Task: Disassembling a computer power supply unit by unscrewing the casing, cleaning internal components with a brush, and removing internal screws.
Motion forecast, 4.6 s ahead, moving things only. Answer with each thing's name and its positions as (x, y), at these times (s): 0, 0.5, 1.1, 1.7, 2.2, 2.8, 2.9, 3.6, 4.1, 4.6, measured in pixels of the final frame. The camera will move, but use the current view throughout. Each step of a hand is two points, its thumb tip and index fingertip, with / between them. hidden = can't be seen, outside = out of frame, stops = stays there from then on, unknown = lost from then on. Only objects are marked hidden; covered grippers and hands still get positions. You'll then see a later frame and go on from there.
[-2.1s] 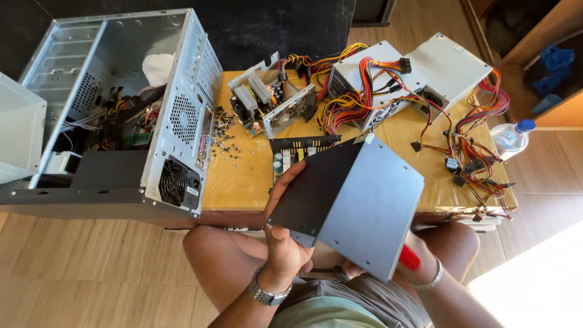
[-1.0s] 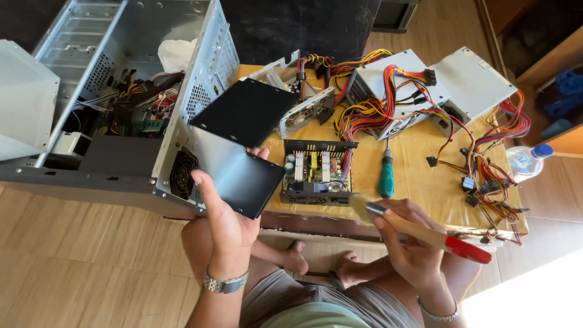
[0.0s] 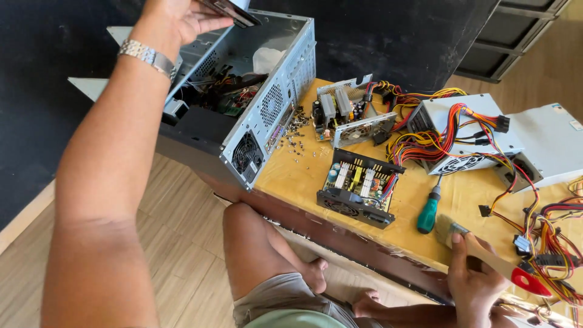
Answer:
black metal power supply cover: (230, 11) (213, 12) (208, 17) (210, 16) (232, 27) (235, 37) (235, 37) hidden hidden hidden
wooden paintbrush with red tip: (489, 258) (487, 259) (485, 259) (483, 257) (490, 256) (504, 243) (503, 246) (471, 213) (483, 198) (483, 198)
green-handled screwdriver: (431, 207) (431, 207) (431, 207) (431, 207) (431, 207) (431, 207) (431, 207) (431, 207) (439, 193) (477, 162)
open black power supply with circuit board and fan: (359, 187) (359, 187) (359, 187) (359, 187) (359, 187) (359, 187) (359, 187) (370, 178) stops
left hand: outside (185, 22)/(208, 17) (184, 25)/(209, 21) (170, 9)/(206, 26) outside (362, 199)/(363, 172) (362, 198)/(360, 181) (380, 174)/(378, 158) (376, 171)/(382, 164) (381, 175)/(386, 170)
right hand: (458, 238)/(469, 236) (458, 238)/(467, 237) (456, 239)/(467, 237) (455, 239)/(463, 237) (460, 237)/(467, 236) (483, 228)/(487, 222) (483, 230)/(475, 236) (479, 223)/(466, 193) (430, 203)/(428, 194) (475, 159)/(497, 136)

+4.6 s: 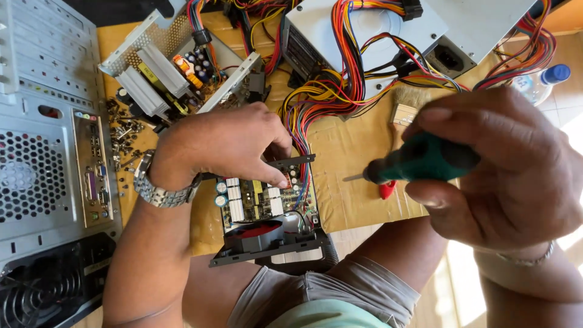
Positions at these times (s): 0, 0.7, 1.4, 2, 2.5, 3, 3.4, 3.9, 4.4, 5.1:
green-handled screwdriver: (414, 162) (373, 167) (354, 176) (354, 169) (354, 176) (345, 170) (302, 158) hidden hidden hidden
open black power supply with circuit board and fan: (267, 210) (272, 210) (271, 208) (272, 208) (271, 206) (273, 205) (290, 202) (282, 211) (271, 205) (275, 219)
left hand: (284, 187)/(286, 163) (295, 179)/(265, 171) (293, 174)/(291, 173) (294, 177)/(281, 173) (293, 179)/(274, 170) (294, 177)/(287, 174) (321, 167)/(290, 146) (281, 149)/(276, 139) (293, 143)/(293, 147) (262, 168)/(256, 171)
right hand: (419, 187)/(437, 114) (396, 191)/(409, 126) (363, 163)/(331, 159) (354, 200)/(372, 145) (363, 173)/(334, 152) (344, 201)/(355, 148) (310, 161)/(317, 117) (332, 145)/(335, 156) (306, 165)/(332, 147) (302, 139)/(313, 148)

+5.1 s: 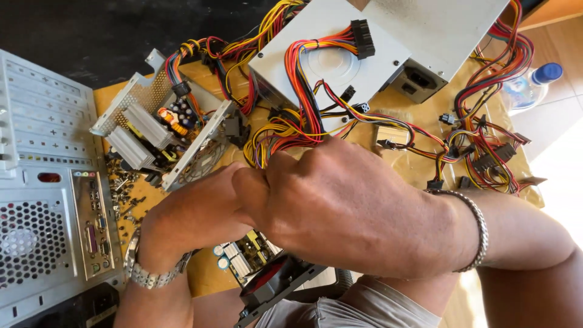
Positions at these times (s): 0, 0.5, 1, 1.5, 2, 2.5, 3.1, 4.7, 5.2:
green-handled screwdriver: hidden hidden (269, 201) (279, 203) (277, 198) (282, 192) (278, 209) hidden (368, 218)
open black power supply with circuit board and fan: (264, 260) (261, 258) (258, 253) (251, 254) stops
left hand: (249, 208)/(243, 212) (257, 200)/(246, 216) (265, 213)/(256, 209) (297, 222)/(302, 191) (288, 203)/(278, 191) (287, 209)/(291, 195) (296, 214)/(280, 198) (288, 214)/(277, 205) (169, 237)/(161, 225)
right hand: (265, 190)/(276, 197) (258, 233)/(254, 217) (273, 216)/(244, 223) (300, 206)/(259, 176) (281, 221)/(282, 171) (282, 219)/(282, 179) (280, 220)/(277, 178) unknown

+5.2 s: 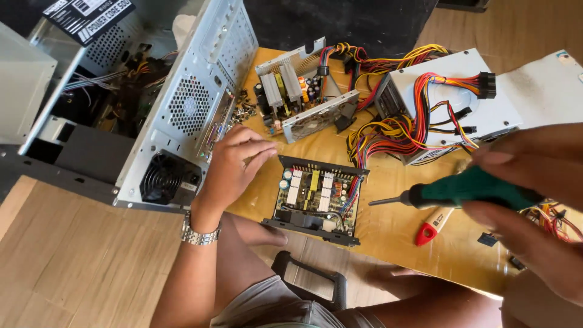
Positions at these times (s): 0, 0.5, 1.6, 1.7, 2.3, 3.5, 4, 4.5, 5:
green-handled screwdriver: (455, 191) (418, 214) hidden hidden hidden (351, 229) (376, 213) (378, 207) (380, 205)
left hand: (276, 153)/(277, 142) (268, 179)/(263, 169) (271, 155)/(266, 159) (270, 156)/(266, 158) (270, 155)/(265, 158) (351, 236)/(369, 224) (369, 237)/(367, 225) (371, 225)/(373, 208) (369, 222)/(363, 214)
right hand: (489, 216)/(489, 155) (420, 230)/(424, 191) (404, 200)/(407, 218) (407, 194)/(410, 217) (407, 193)/(404, 213) (340, 244)/(368, 210) (391, 233)/(382, 225) (388, 225)/(386, 225) (393, 215)/(389, 225)

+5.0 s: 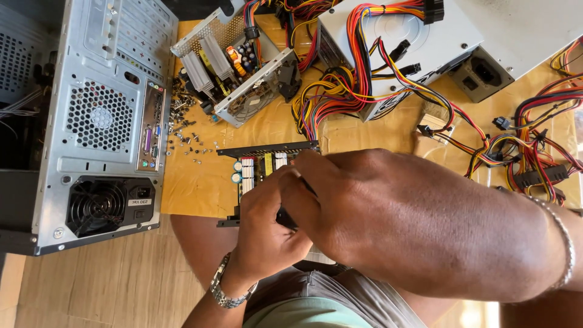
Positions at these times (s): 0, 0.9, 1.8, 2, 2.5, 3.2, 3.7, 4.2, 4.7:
green-handled screwdriver: (308, 188) (309, 187) (307, 192) (329, 184) (382, 178) (398, 120) (221, 195) (218, 187) (195, 197)
left hand: (315, 201)/(306, 194) (313, 193)/(306, 186) (314, 192)/(313, 190) (315, 200)/(319, 175) (314, 195)/(307, 181) (201, 186)/(194, 166) (213, 214)/(205, 201) (211, 206)/(209, 196) (196, 185)/(193, 169)
right hand: (324, 196)/(322, 208) (327, 192)/(319, 200) (345, 202)/(321, 204) (356, 186)/(329, 188) (416, 159)/(374, 89) (425, 143)/(443, 52) (238, 204)/(215, 170) (224, 194)/(221, 159) (187, 217)/(207, 172)

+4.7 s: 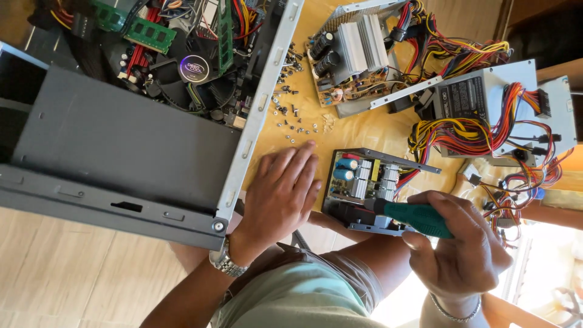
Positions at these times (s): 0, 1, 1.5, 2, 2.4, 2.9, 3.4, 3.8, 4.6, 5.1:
green-handled screwdriver: (413, 215) (410, 207) (420, 212) (420, 221) (427, 222) (431, 228) (426, 226) (419, 227) (430, 222) (460, 228)
left hand: (322, 178)/(317, 158) (333, 203)/(338, 186) (323, 183)/(323, 166) (348, 202)/(357, 194) (409, 244)/(424, 202) (405, 232)/(423, 208) (409, 233)/(418, 211) (426, 247)/(430, 214) (415, 234)/(416, 211) (342, 218)/(347, 197)
right hand: (410, 235)/(437, 196) (412, 218)/(443, 191) (436, 244)/(444, 196) (430, 263)/(438, 204) (460, 249)/(446, 206) (455, 270)/(453, 210) (469, 255)/(448, 215) (433, 252)/(440, 223) (452, 239)/(462, 210) (472, 240)/(516, 214)

